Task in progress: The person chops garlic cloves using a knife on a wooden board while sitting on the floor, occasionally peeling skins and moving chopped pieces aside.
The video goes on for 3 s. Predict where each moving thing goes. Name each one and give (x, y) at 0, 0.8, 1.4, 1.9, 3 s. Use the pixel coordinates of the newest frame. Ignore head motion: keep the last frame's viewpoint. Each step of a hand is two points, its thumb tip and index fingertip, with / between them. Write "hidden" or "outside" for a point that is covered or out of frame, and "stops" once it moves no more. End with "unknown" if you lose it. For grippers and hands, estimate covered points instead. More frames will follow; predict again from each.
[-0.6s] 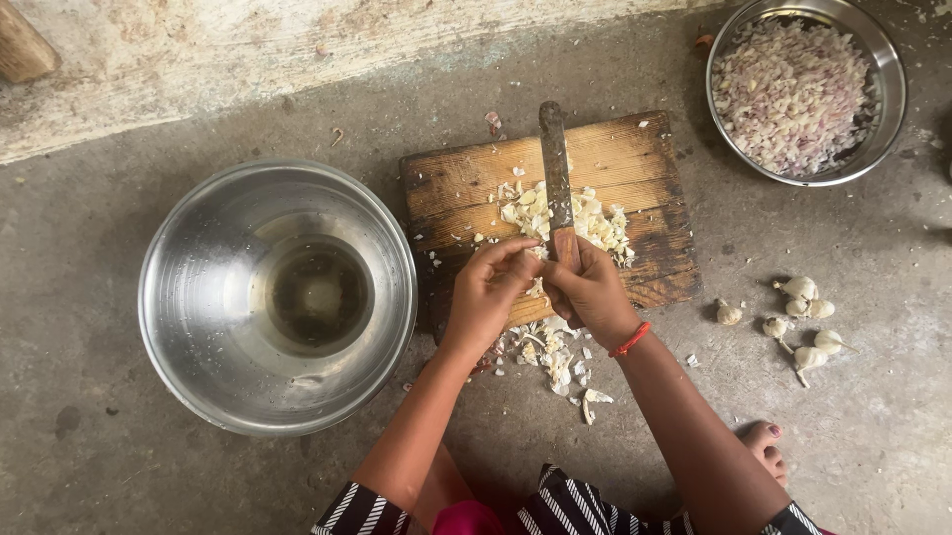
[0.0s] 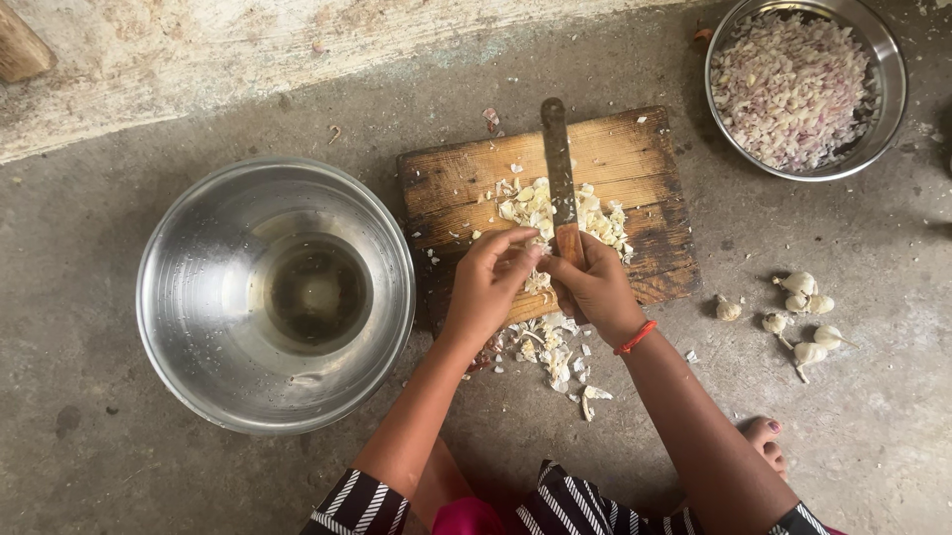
wooden-handled knife: (562, 198) (560, 198) (609, 190) (667, 224) (696, 207)
garlic clove with papery skin: (538, 251) (537, 265) (535, 285) (531, 313) hidden
left hand: (535, 252)/(536, 237) (535, 254)/(537, 261) (534, 285)/(535, 291) (528, 309)/(528, 310) (573, 230)/(519, 195)
right hand: (545, 258)/(551, 257) (545, 270)/(553, 271) (573, 246)/(579, 251) (622, 263)/(636, 254) (650, 248)/(660, 234)

